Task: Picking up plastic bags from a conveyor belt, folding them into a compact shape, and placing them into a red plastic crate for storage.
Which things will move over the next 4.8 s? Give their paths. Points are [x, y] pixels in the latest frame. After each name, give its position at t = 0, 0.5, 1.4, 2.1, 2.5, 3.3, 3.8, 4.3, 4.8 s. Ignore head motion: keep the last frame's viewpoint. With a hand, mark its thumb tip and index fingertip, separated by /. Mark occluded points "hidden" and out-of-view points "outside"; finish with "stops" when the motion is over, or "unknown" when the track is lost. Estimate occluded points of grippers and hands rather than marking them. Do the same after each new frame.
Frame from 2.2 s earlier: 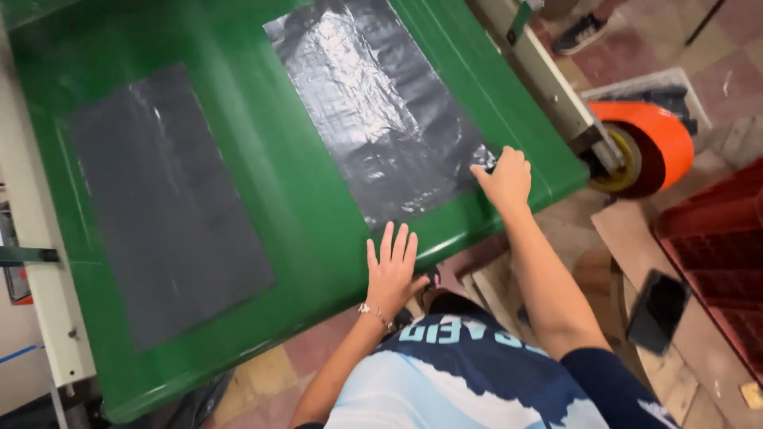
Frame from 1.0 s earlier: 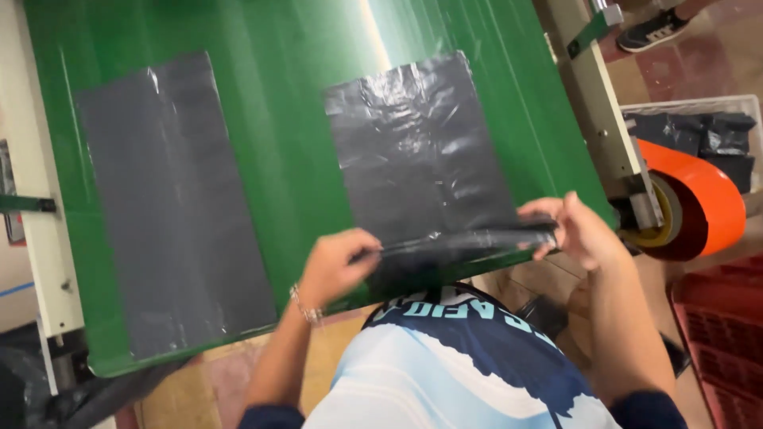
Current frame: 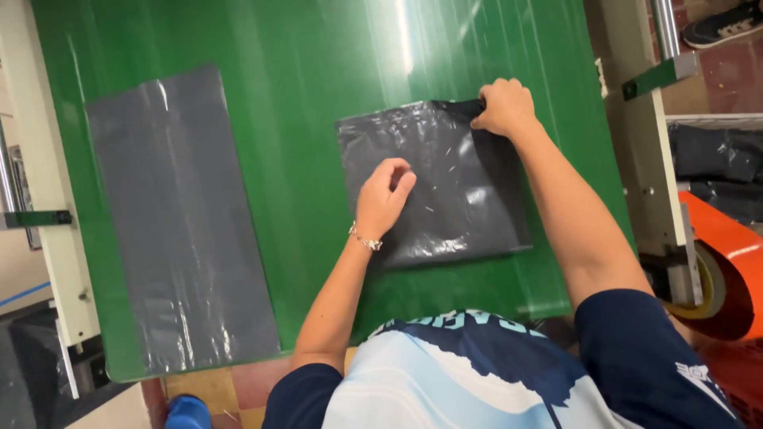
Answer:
black plastic bag: [435, 182] [430, 216] [440, 217] [465, 212] [477, 223] [490, 227] stops
black plastic bag: [182, 220] [182, 220] [182, 220] [182, 220] [182, 220] [158, 256] [146, 248] [149, 182] [191, 146]
left hand: [412, 172]/[406, 168] [330, 192]/[369, 191] [405, 272]/[376, 222] [418, 195]/[430, 209] [432, 225]/[414, 209] [215, 362]/[180, 332] [200, 340]/[189, 328] outside/[44, 198] [119, 150]/[110, 155]
right hand: [471, 125]/[485, 103] [500, 231]/[489, 231] [480, 216]/[501, 173] [487, 259]/[482, 252] [499, 277]/[497, 263] [242, 326]/[223, 321] [214, 341]/[210, 324] [176, 155]/[179, 143] [193, 93]/[193, 52]

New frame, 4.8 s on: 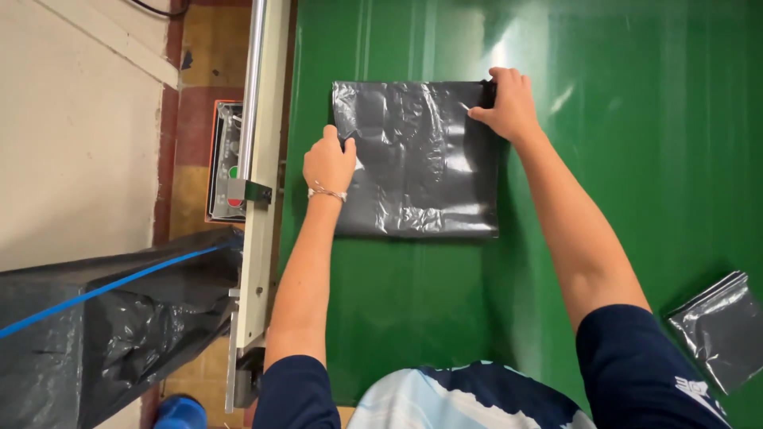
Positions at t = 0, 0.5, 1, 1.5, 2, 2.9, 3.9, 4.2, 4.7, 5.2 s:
black plastic bag: [721, 330] [721, 330] [721, 330] [721, 330] [721, 330] [721, 330] outside outside hidden hidden
black plastic bag: [415, 158] [415, 162] [414, 205] [438, 232] [463, 237] outside outside outside outside outside
left hand: [354, 143]/[339, 145] [347, 128]/[384, 139] [347, 204]/[315, 174] [386, 286]/[382, 283] [427, 214]/[409, 214] [728, 319]/[711, 304] outside outside outside outside
right hand: [473, 113]/[493, 74] [465, 117]/[469, 98] [470, 222]/[465, 220] [402, 287]/[391, 259] [473, 246]/[465, 244] outside outside outside outside outside

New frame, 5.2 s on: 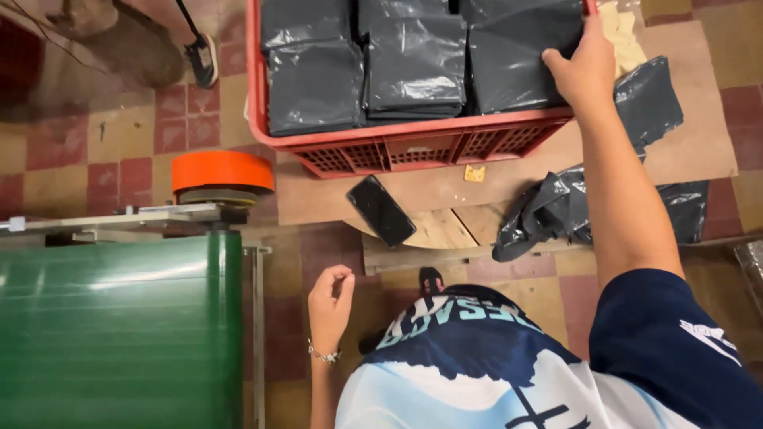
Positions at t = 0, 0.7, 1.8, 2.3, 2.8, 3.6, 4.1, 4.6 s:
black plastic bag: [525, 60] hidden [530, 83] [530, 83] [530, 83] [530, 83] hidden hidden
left hand: [347, 276]/[350, 273] [389, 219]/[356, 216] [385, 214]/[345, 198] [361, 275]/[335, 262] [351, 294]/[326, 280] [321, 341]/[306, 330] outside outside

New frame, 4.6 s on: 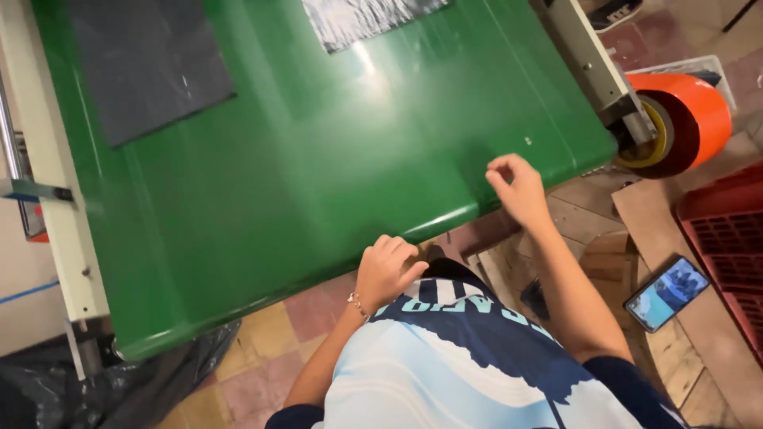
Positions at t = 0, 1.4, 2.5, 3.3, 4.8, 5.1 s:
black plastic bag: [372, 18] [433, 100] [412, 96] [413, 108] [445, 118] [449, 115]
left hand: [429, 263]/[413, 257] [409, 234]/[412, 222] [367, 45]/[362, 46] [345, 121]/[325, 112] [408, 107]/[396, 118] [410, 121]/[398, 117]
right hand: [488, 173]/[491, 169] [543, 157]/[528, 166] [435, 38]/[443, 19] [468, 117]/[467, 100] [468, 138]/[462, 138] [470, 128]/[469, 129]

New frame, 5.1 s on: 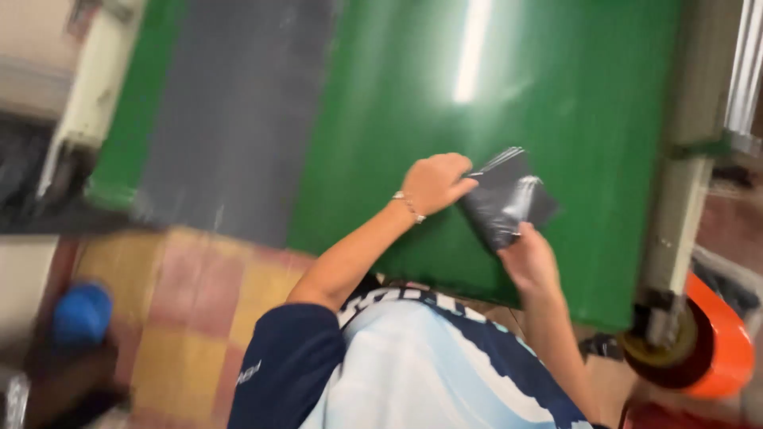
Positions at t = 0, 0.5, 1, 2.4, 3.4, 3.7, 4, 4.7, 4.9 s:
black plastic bag: [238, 113] [249, 114] [242, 81] [270, 68] [262, 118] [288, 107] [296, 106] [473, 194] [490, 197]
left hand: [472, 182]/[464, 169] [236, 242]/[231, 201] [143, 147]/[142, 140] outside/[209, 12] [221, 136]/[221, 142] [235, 60]/[247, 93] [261, 81]/[247, 71] [454, 159]/[442, 158] [484, 168]/[471, 166]
right hand: [519, 222]/[517, 222] [302, 260]/[280, 219] [264, 198]/[265, 192] [280, 66]/[268, 60] [220, 153]/[210, 138] [280, 127]/[272, 126] [301, 121]/[301, 122] [490, 221]/[535, 218] [516, 224]/[558, 217]

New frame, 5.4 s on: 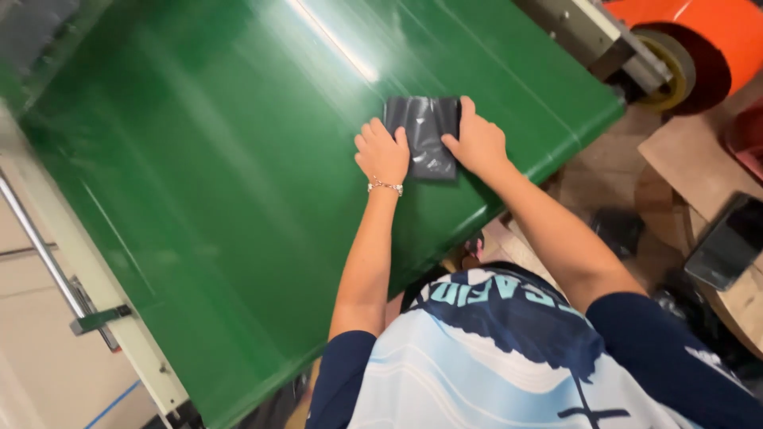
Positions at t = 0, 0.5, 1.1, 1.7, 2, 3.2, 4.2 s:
black plastic bag: [464, 160] [487, 199] hidden hidden hidden hidden hidden
black plastic bag: [423, 137] [490, 198] outside outside outside hidden hidden
smartphone: [727, 241] [727, 241] outside outside outside outside hidden
left hand: [401, 131]/[376, 125] [468, 202]/[469, 185] [734, 280]/[759, 258] outside outside [593, 326]/[588, 326] [360, 363]/[326, 311]
right hand: [442, 139]/[463, 99] [505, 204]/[506, 145] outside outside outside outside [332, 337]/[313, 316]

